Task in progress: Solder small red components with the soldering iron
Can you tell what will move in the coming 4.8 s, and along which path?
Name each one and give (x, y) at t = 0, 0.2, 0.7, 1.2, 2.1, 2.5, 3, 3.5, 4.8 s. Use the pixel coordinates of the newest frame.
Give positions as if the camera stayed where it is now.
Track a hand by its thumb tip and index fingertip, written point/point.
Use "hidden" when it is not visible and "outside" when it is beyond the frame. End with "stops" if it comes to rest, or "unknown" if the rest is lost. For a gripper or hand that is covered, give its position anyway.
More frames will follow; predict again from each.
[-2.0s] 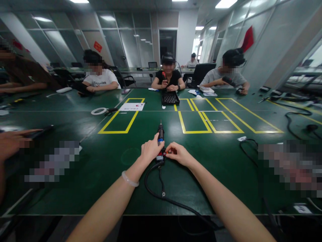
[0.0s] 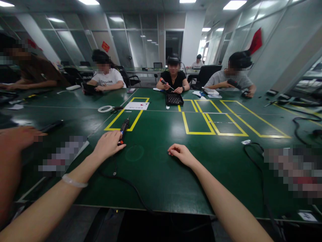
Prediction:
black and blue corded soldering tool: (121, 134) (121, 134) (126, 135) (126, 135) (126, 135) (126, 135) (126, 135) (126, 135) (163, 143)
small red component: hidden hidden hidden hidden (171, 146) (173, 148) (171, 146) (170, 147) (168, 153)
left hand: (125, 144)/(122, 139) (125, 143)/(121, 141) (158, 141)/(156, 140) (173, 149)/(175, 142) (171, 148)/(171, 145) (172, 148)/(172, 150) (171, 148)/(172, 145) unknown
right hand: (171, 152)/(169, 152) (171, 152)/(169, 153) (171, 150)/(170, 150) (174, 146)/(174, 150) (173, 148)/(173, 146) (174, 144)/(175, 152) (172, 148)/(172, 147) (171, 149)/(172, 148) (169, 156)/(170, 152)

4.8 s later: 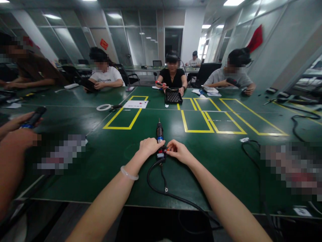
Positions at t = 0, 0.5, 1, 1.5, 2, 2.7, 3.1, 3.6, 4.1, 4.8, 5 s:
black and blue corded soldering tool: (160, 141) (160, 141) (160, 141) (157, 139) (127, 136) (114, 133) stops
left hand: (166, 141)/(156, 147) (167, 142)/(156, 146) (169, 147)/(168, 149) (161, 151)/(160, 151) (133, 143)/(132, 144) (118, 139)/(112, 138) (139, 135)/(135, 136) (172, 145)/(173, 139) (167, 142)/(171, 142) (168, 146)/(169, 146) (169, 148)/(169, 143)
right hand: (166, 153)/(168, 149) (169, 150)/(169, 151) (170, 146)/(171, 150) (170, 145)/(170, 149) (170, 146)/(170, 151) (170, 147)/(170, 152) (169, 148)/(170, 152) (170, 151)/(168, 146) (171, 145)/(171, 149) stops

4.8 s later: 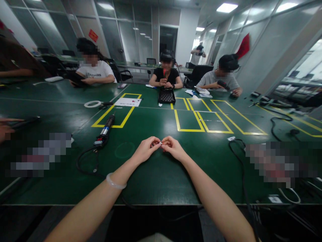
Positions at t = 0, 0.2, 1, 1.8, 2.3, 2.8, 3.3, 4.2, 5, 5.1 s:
black and blue corded soldering tool: (105, 132) (105, 132) (105, 132) (105, 132) (105, 132) (105, 132) (122, 134) (153, 139) stops
small red component: (160, 143) (161, 143) (162, 144) (160, 144) (161, 144) (160, 145) (159, 146) (159, 149) stops
left hand: (161, 144)/(161, 144) (161, 146)/(161, 142) (161, 146)/(162, 144) (160, 146)/(161, 144) (161, 146)/(162, 143) (144, 133)/(144, 135) unknown
right hand: (161, 146)/(163, 143) (162, 144)/(163, 144) (163, 142)/(163, 146) (162, 146)/(162, 143) (162, 144)/(163, 144) (162, 146)/(163, 144) (162, 148)/(162, 145) (161, 152)/(161, 149) stops

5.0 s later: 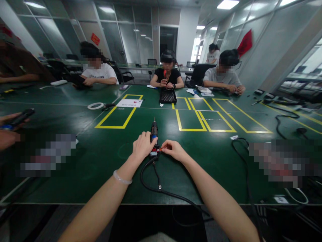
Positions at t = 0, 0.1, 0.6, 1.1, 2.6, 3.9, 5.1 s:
black and blue corded soldering tool: (154, 139) (154, 139) (154, 140) (153, 140) hidden (108, 134) (108, 134)
small red component: (159, 150) (159, 150) (160, 150) hidden hidden hidden (165, 144)
left hand: (157, 138)/(151, 137) (157, 139)/(155, 132) (161, 146)/(161, 148) (159, 149)/(159, 148) unknown
right hand: (162, 151)/(162, 150) (162, 151)/(162, 150) (162, 150)/(162, 151) (162, 149)/(162, 151) (161, 148)/(161, 150) (165, 147)/(164, 148) (167, 141)/(166, 146)

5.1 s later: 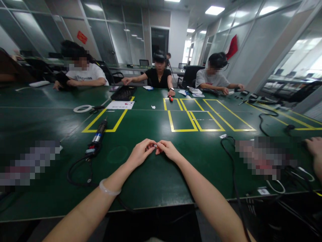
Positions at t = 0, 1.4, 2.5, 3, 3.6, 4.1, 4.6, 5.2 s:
black and blue corded soldering tool: (97, 138) (97, 138) (97, 138) (97, 138) (105, 139) (143, 141) stops
small red component: (155, 146) (152, 147) (151, 147) (152, 147) (152, 149) (150, 152) stops
left hand: (155, 148)/(157, 145) (151, 147)/(152, 149) (151, 149)/(152, 148) (125, 132)/(125, 133) (111, 136)/(103, 142) (148, 139)/(141, 144) (149, 139)/(144, 136) (152, 147)/(152, 149)
right hand: (157, 143)/(157, 148) (153, 147)/(154, 146) (153, 149)/(153, 147) (153, 149)/(154, 147) (153, 151)/(153, 148) (152, 153)/(152, 150) (151, 154)/(151, 151) (153, 149)/(153, 151)

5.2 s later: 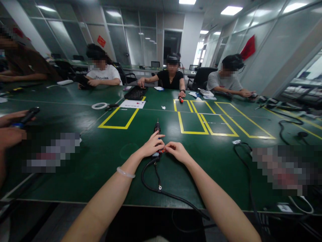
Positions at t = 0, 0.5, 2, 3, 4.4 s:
black and blue corded soldering tool: (157, 140) (156, 140) (110, 131) (108, 134) (108, 134)
left hand: (164, 146)/(164, 148) (164, 151)/(161, 150) (115, 140)/(110, 135) (165, 144)/(167, 144) (163, 149)/(164, 147)

